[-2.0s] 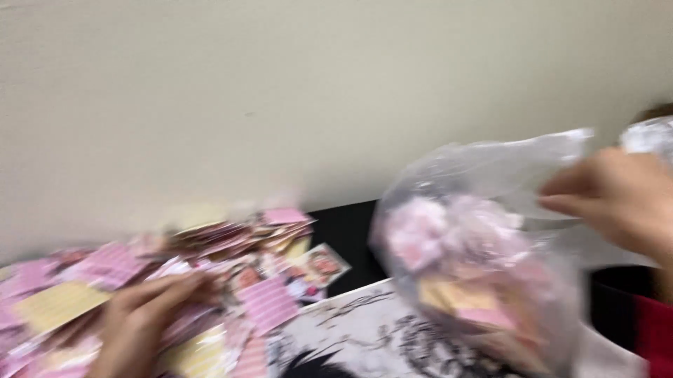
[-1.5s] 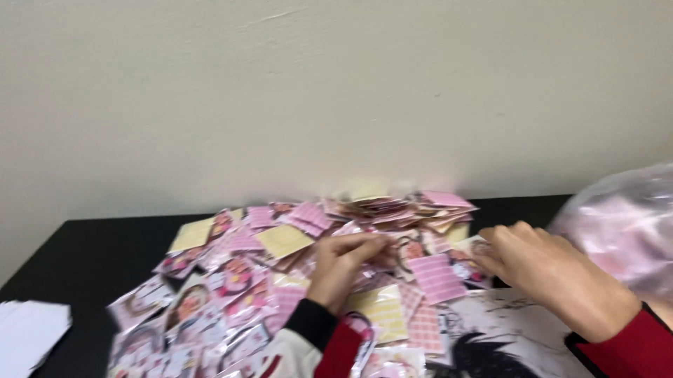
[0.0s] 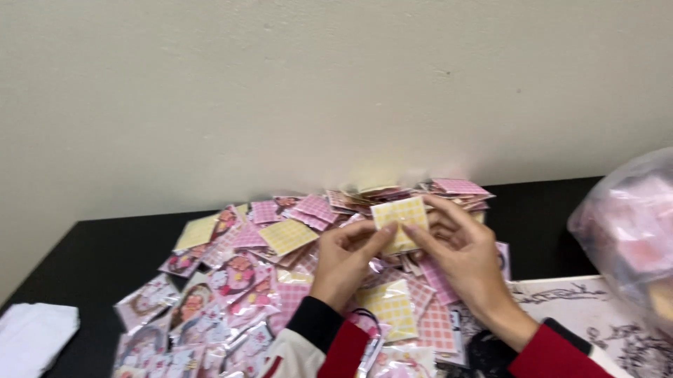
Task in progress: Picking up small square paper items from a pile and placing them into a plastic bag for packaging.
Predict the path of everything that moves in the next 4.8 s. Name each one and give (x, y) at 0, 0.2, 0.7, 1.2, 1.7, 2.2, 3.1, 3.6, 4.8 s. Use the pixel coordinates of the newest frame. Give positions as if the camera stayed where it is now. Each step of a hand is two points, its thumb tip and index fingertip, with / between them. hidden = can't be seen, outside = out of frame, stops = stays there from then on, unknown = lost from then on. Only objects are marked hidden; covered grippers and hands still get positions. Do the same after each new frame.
yellow checkered packet: (401, 225) (399, 226) (394, 232) (396, 236) (395, 236) (398, 237) (406, 230) (415, 239) hidden
brown hair tie with pink charm: hidden hidden hidden hidden hidden hidden (435, 210) hidden outside
left hand: (394, 228)/(397, 236) (393, 226)/(395, 245) (402, 231)/(398, 222) (412, 242)/(404, 221) (406, 242)/(401, 224) (400, 246)/(399, 227) (402, 246)/(400, 219) (410, 253)/(397, 222) unknown
right hand: (412, 235)/(420, 195) (409, 233)/(417, 187) (397, 237)/(397, 208) (411, 235)/(406, 220) (412, 230)/(408, 222) (412, 228)/(411, 221) (444, 199)/(440, 190) (449, 220)/(420, 225) outside

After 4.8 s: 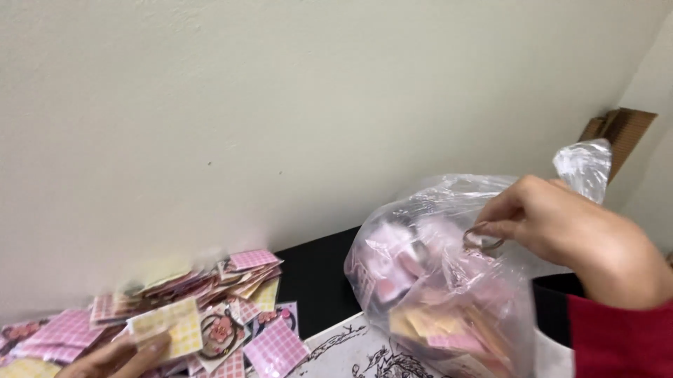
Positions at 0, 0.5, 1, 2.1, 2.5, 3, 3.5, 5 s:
yellow checkered packet: hidden hidden (176, 334) (194, 334) (198, 333) (197, 338) (190, 351) (196, 333)
brown hair tie with pink charm: (483, 239) (494, 254) stops
right hand: (475, 233)/(473, 240) (488, 240)/(488, 229) (402, 233)/(409, 235) (219, 303)/(217, 308) (223, 311)/(219, 305) (222, 319)/(219, 310) (220, 328)/(215, 321) (221, 311)/(222, 314)

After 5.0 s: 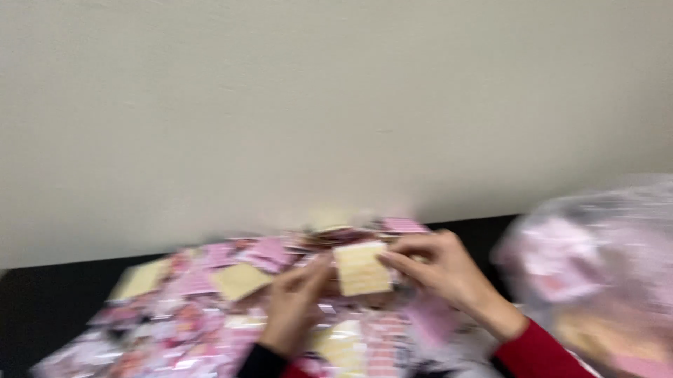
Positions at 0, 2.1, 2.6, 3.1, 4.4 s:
yellow checkered packet: (362, 269) hidden outside (671, 273) hidden
pink checkered packet: (429, 317) (429, 317) (429, 317) (429, 317) (374, 235)
clear plastic bag of packets: (594, 278) (578, 279) (597, 284) (567, 280) (567, 280)
right hand: (385, 255)/(382, 259) outside outside outside (381, 253)/(379, 240)

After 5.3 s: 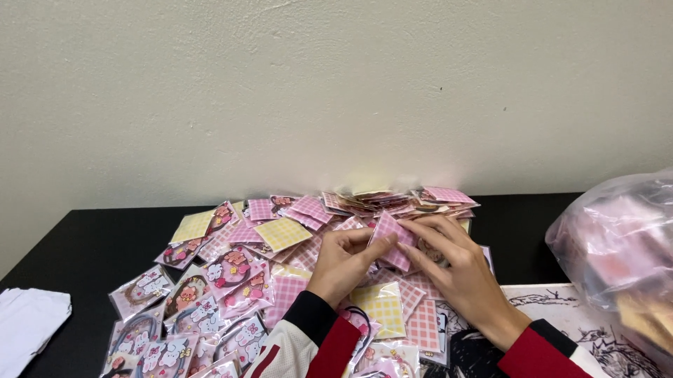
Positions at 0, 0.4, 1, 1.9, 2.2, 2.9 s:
pink checkered packet: (392, 240) (390, 246) (394, 246) (392, 246) (392, 245) (379, 235)
left hand: (395, 237)/(398, 240) (393, 236)/(397, 235) (403, 250)/(403, 243) (402, 252)/(403, 231) (404, 261)/(402, 232) (396, 250)/(391, 228)
right hand: (409, 254)/(403, 219) (411, 255)/(409, 228) (412, 252)/(408, 232) (402, 244)/(398, 232) (405, 242)/(400, 228) (401, 244)/(398, 210)

